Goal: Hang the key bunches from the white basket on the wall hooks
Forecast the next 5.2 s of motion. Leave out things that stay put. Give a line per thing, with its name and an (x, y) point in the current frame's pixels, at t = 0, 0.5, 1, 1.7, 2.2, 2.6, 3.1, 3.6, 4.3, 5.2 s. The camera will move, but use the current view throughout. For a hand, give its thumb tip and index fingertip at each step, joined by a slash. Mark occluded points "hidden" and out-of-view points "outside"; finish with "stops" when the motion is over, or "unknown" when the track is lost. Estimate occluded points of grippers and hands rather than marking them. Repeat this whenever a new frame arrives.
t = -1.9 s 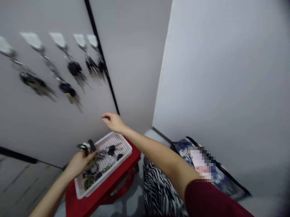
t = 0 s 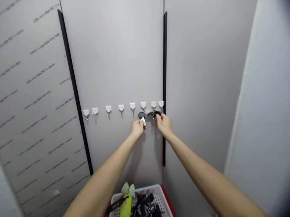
key bunch with neon tag and bow: (126, 203) (126, 203) (126, 203) (126, 203) (126, 203) (126, 203) (119, 214) outside outside (120, 206)
bunch of black-headed keys: (142, 116) (140, 104) (145, 119) (150, 175) (139, 214) (139, 214) hidden hidden hidden hidden
black keys with metal clasp: (155, 114) (143, 135) hidden hidden hidden hidden hidden hidden hidden hidden
small bunch of black keys: (162, 118) (162, 118) (162, 118) (166, 110) (162, 100) (155, 119) (145, 211) hidden hidden hidden
left hand: (143, 122)/(146, 125) (140, 107)/(138, 111) (143, 119)/(138, 122) (146, 167)/(141, 178) outside outside (121, 202)/(120, 211) (107, 137)/(115, 161) (117, 188)/(116, 205) outside/(121, 195)
right hand: (156, 115)/(155, 120) (148, 131)/(149, 135) (153, 163)/(151, 166) (166, 106)/(166, 106) (160, 98)/(161, 98) (155, 114)/(156, 115) (144, 206)/(148, 208) (138, 134)/(135, 160) (117, 198)/(123, 211) (128, 192)/(129, 195)

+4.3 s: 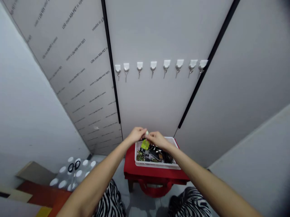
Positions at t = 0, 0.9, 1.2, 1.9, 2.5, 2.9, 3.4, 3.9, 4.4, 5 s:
key bunch with neon tag and bow: (145, 143) (149, 137) (151, 130) (154, 124) (123, 116) (113, 119) (110, 97) (111, 99) (117, 103) (117, 103)
left hand: (147, 128)/(146, 136) (150, 145)/(147, 134) (156, 142)/(153, 135) (144, 127)/(145, 122) (130, 99)/(134, 94) (116, 87)/(117, 85) (113, 73)/(113, 72) (114, 75)/(116, 74) (128, 111)/(129, 107) (151, 156)/(153, 150)
right hand: (147, 132)/(151, 140) (155, 131)/(156, 133) (159, 120)/(161, 122) (166, 116)/(167, 118) (130, 105)/(128, 104) (118, 90)/(119, 91) (115, 76)/(117, 80) (118, 82)/(118, 87) (139, 123)/(139, 124) (155, 157)/(154, 150)

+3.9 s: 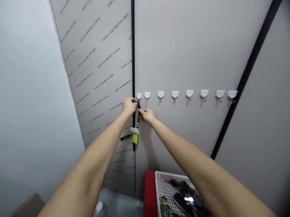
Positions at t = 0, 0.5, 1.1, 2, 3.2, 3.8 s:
key bunch with neon tag and bow: (135, 131) (143, 137) stops
car fob with leather strap: hidden hidden hidden (172, 166) (147, 120) (151, 123)
left hand: (136, 105)/(138, 103) (149, 143)/(151, 138) outside/(184, 205) (157, 162)/(153, 156) (149, 110)/(151, 112) (153, 138)/(152, 133)
right hand: (139, 111)/(138, 115) (164, 161)/(162, 161) outside/(185, 205) (191, 175)/(188, 172) (147, 106)/(148, 107) (171, 147)/(169, 145)

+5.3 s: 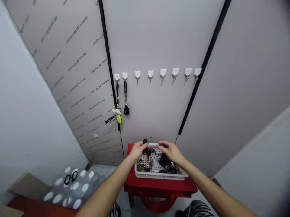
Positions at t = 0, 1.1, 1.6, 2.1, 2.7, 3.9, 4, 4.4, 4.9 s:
black keys with silver pendant: (146, 142) (144, 141) (137, 89) stops
black keys on round ring: hidden (151, 149) (151, 149) (151, 149) (151, 151) (149, 96) (150, 91) stops
left hand: (149, 143)/(149, 146) (139, 136)/(139, 133) (134, 88)/(134, 87) unknown
right hand: (159, 148)/(157, 146) (146, 136)/(148, 138) (137, 83)/(138, 84) (145, 92)/(143, 91) (156, 152)/(156, 153) (151, 88)/(151, 88) (151, 82)/(151, 82) (153, 84)/(152, 83) (166, 155)/(163, 153)

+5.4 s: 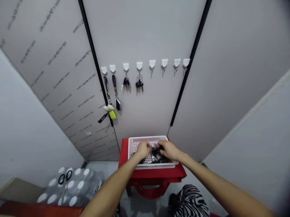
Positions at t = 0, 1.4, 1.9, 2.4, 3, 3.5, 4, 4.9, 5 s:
black keys with long silver clip: (157, 150) (149, 115) (151, 84) (151, 89) stops
bunch of black-headed keys: hidden hidden hidden hidden (158, 152) (157, 147) (156, 128) (162, 80) (162, 80)
left hand: (149, 148)/(152, 148) (151, 102)/(153, 97) (150, 85)/(153, 78) (149, 127)/(151, 123) (154, 158)/(156, 152) (154, 149)/(155, 139) (157, 129)/(156, 124) (161, 101)/(161, 93) (158, 117)/(159, 110)
right hand: (162, 151)/(157, 149) (152, 105)/(151, 106) (151, 74)/(153, 76) (158, 120)/(156, 119) (165, 155)/(160, 149) (161, 145)/(159, 146) (159, 125)/(158, 124) unknown

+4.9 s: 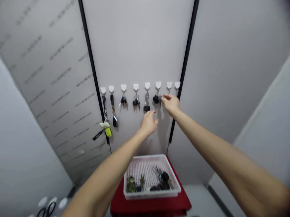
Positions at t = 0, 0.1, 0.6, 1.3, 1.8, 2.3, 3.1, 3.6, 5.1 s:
black keys with metal clasp: hidden (161, 175) (157, 179) (155, 175) (155, 159) (169, 105) stops
small bunch of black keys: hidden hidden hidden (156, 186) (156, 186) (156, 186) (156, 186) (150, 181) (179, 96)
left hand: (157, 120)/(156, 112) (154, 136)/(155, 128) (151, 186)/(153, 181) (149, 178)/(153, 175) (154, 163)/(156, 155) (170, 118)/(170, 111) (144, 168)/(146, 162) (139, 173)/(142, 169) (175, 110)/(177, 101)

